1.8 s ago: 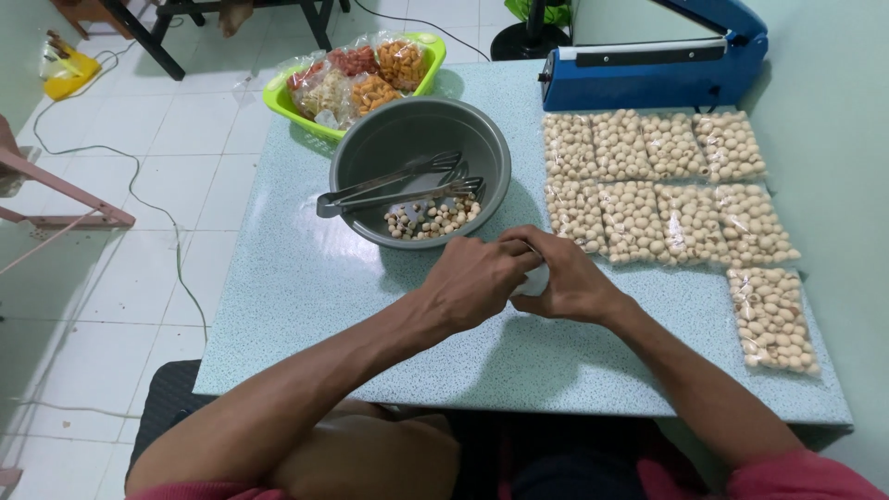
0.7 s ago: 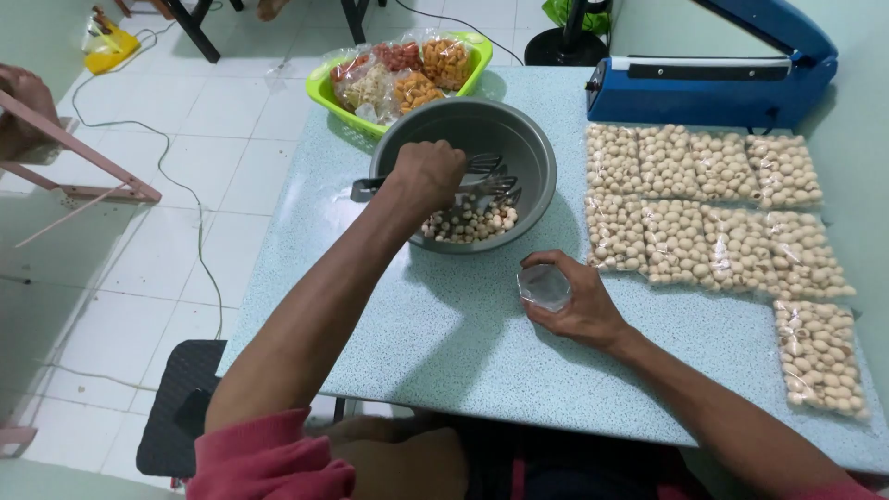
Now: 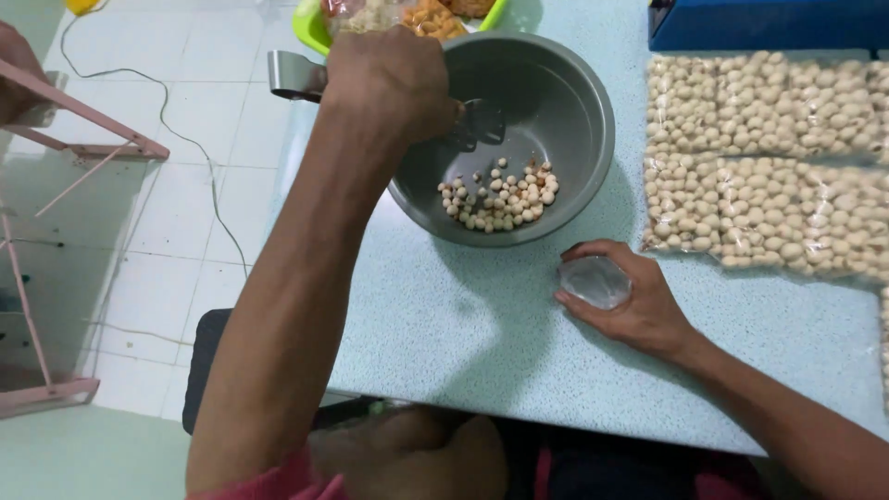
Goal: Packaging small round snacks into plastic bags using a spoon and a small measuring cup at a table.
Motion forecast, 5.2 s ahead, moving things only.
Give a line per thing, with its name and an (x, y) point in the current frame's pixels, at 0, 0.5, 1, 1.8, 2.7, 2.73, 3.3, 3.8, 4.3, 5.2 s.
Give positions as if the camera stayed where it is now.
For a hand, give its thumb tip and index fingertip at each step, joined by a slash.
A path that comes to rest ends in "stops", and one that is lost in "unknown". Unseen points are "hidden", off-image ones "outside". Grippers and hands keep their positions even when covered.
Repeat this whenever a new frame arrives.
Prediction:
metal slotted tongs: (389, 100) (415, 135) (449, 164) (436, 164) (519, 181) (519, 180) (407, 149) (463, 176) (467, 171) (507, 192)
small clear plastic bag: (594, 282) (590, 282) (569, 284) (626, 223) (607, 247) (607, 248) (598, 244) (598, 245) (603, 243) (600, 251)
left hand: (458, 104)/(420, 87) (456, 139)/(436, 156) (487, 172)/(458, 175) (478, 165)/(465, 171) (580, 202)/(553, 190) (580, 201)/(553, 188) (449, 152)/(432, 172) (501, 172)/(478, 180) (510, 167)/(490, 174) (562, 201)/(537, 196)
right hand: (560, 304)/(567, 257) (555, 301)/(564, 260) (540, 296)/(544, 243) (586, 240)/(608, 200) (573, 257)/(588, 209) (574, 257)/(588, 210) (567, 266)/(585, 204) (568, 266)/(580, 207) (569, 266)/(583, 221) (572, 273)/(579, 228)

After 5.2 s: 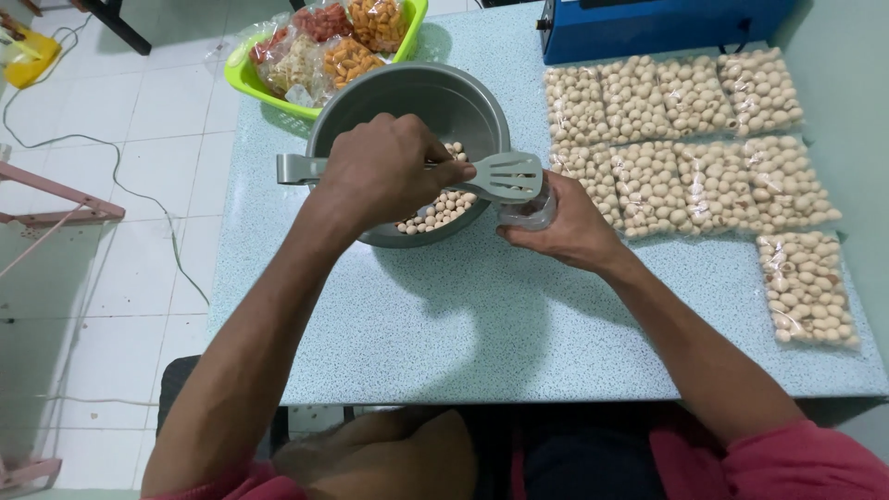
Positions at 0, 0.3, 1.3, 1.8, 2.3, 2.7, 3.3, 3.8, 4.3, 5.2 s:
metal slotted tongs: (414, 174) (418, 174) (392, 176) (386, 177) (386, 177) (386, 177) (394, 175) (350, 148) (396, 164) (391, 154)
small clear plastic bag: (528, 210) (535, 210) (647, 124) (668, 116) (663, 115) (584, 185) (541, 194) (536, 203) (536, 204) (536, 195)
left hand: (467, 170)/(448, 171) (483, 180)/(458, 167) (458, 164)/(424, 115) (563, 94)/(557, 70) (549, 112)/(550, 106) (597, 146)/(609, 145) (433, 188)/(397, 169) (382, 149)/(367, 155) (423, 148)/(416, 171) (425, 142)/(410, 175)
right hand: (506, 237)/(506, 193) (512, 233)/(511, 188) (605, 124)/(633, 95) (626, 120)/(655, 85) (619, 120)/(652, 84) (559, 153)/(581, 127) (508, 215)/(513, 169) (503, 222)/(507, 173) (504, 223)/(507, 173) (506, 217)/(516, 176)

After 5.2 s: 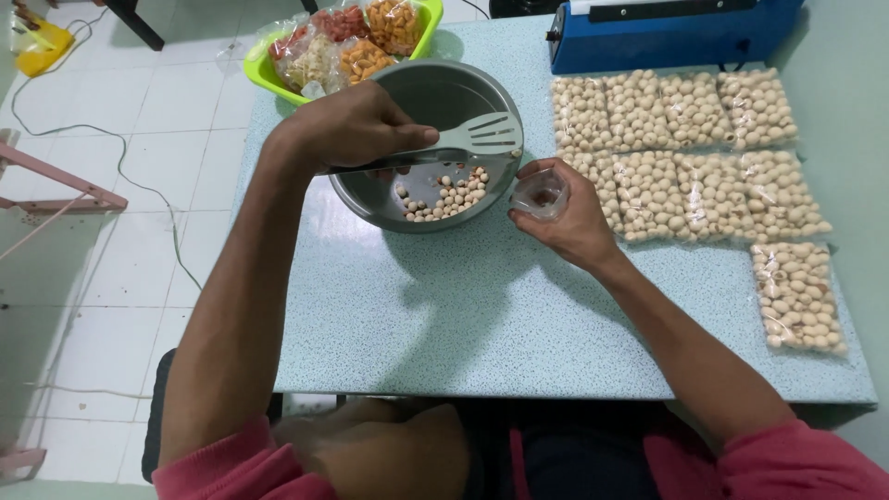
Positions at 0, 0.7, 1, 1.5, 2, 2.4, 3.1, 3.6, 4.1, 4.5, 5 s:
metal slotted tongs: (403, 146) (380, 137) (363, 151) (409, 168) (397, 146) (420, 164) (342, 155) (389, 177) (400, 153) (391, 148) (422, 165)
left hand: (436, 137)/(419, 169) (430, 129)/(392, 163) (403, 146)/(381, 150) (437, 150)/(425, 165) (429, 135)/(414, 150) (463, 158)/(449, 170) (365, 144)/(346, 162) (427, 177)/(396, 181) (429, 142)/(419, 150) (422, 140)/(411, 152) (460, 158)/(448, 169)

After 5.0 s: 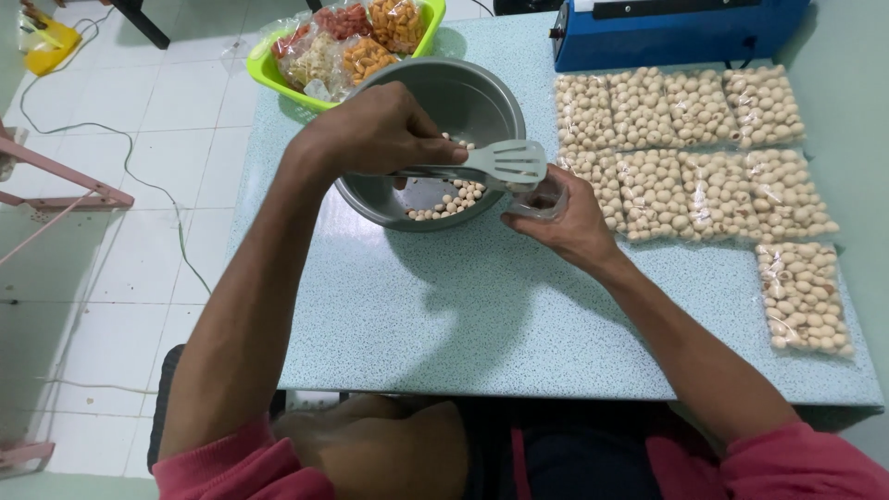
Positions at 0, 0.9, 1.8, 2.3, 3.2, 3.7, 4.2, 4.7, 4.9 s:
metal slotted tongs: (424, 164) (402, 154) (390, 145) (395, 137) (409, 168) (404, 151) (400, 152) (431, 178) (398, 150)
left hand: (461, 156)/(449, 168) (468, 157)/(444, 154) (461, 148)/(431, 144) (441, 128)/(404, 132) (444, 152)/(422, 172) (440, 133)/(429, 148) (439, 141)/(422, 165) (499, 179)/(471, 166) (469, 142)/(424, 158)

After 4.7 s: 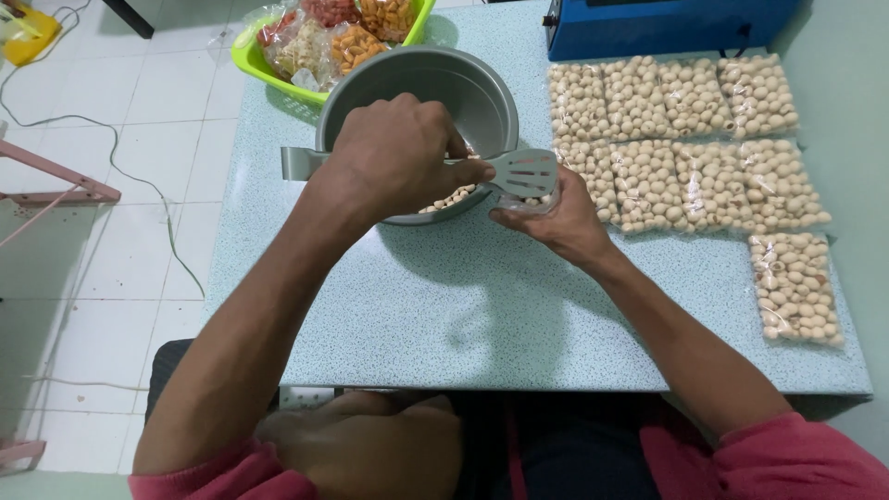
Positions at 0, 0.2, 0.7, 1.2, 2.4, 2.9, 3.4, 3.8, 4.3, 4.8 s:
metal slotted tongs: (424, 169) (389, 141) (386, 152) (402, 144) (343, 135) (403, 153) (408, 143) (402, 152) (332, 140) (397, 154)
left hand: (493, 171)/(464, 158) (462, 133)/(416, 149) (432, 129)/(400, 148) (444, 128)/(427, 153) (410, 116)/(370, 142) (441, 134)/(415, 145) (442, 137)/(426, 152) (455, 146)/(441, 151) (385, 155)/(353, 143) (435, 154)/(418, 165)

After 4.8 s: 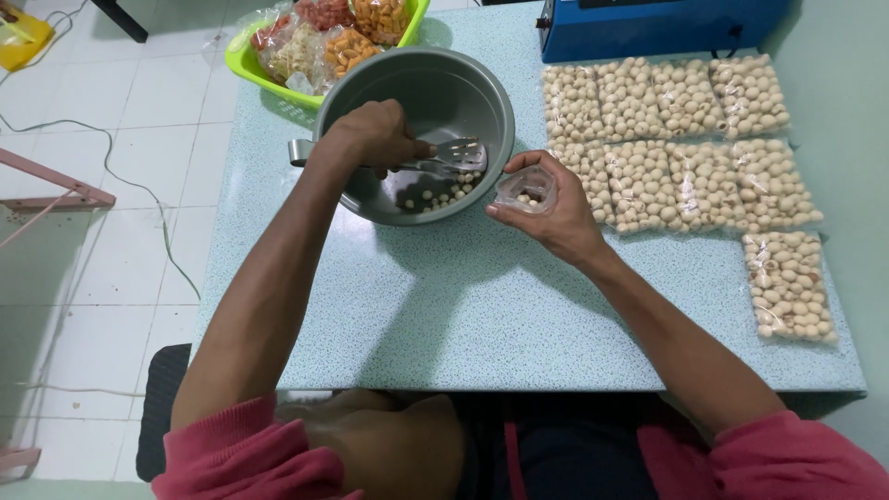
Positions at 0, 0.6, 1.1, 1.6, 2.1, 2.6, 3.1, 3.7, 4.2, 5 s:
metal slotted tongs: (392, 156) (382, 145) (394, 154) (373, 131) (389, 149) (401, 149) (401, 159) (372, 144) (392, 161) (405, 163)
small clear plastic bag: (525, 192) (524, 191) (521, 193) (522, 193) (525, 192) (524, 193) (521, 194) (524, 190) (538, 208) (546, 188)
left hand: (429, 156)/(412, 167) (417, 134)/(409, 142) (439, 149)/(431, 155) (430, 123)/(398, 140) (434, 136)/(402, 148) (434, 136)/(422, 153) (434, 151)/(420, 173) (422, 136)/(393, 147) (420, 155)/(385, 152) (410, 161)/(427, 123)
right hand: (489, 211)/(508, 168) (489, 212)/(505, 176) (485, 218)/(499, 172) (488, 216)/(503, 179) (490, 214)/(507, 177) (489, 214)/(506, 179) (486, 218)/(497, 182) (493, 213)/(502, 181) (527, 173)/(507, 173) (546, 149)/(531, 148)

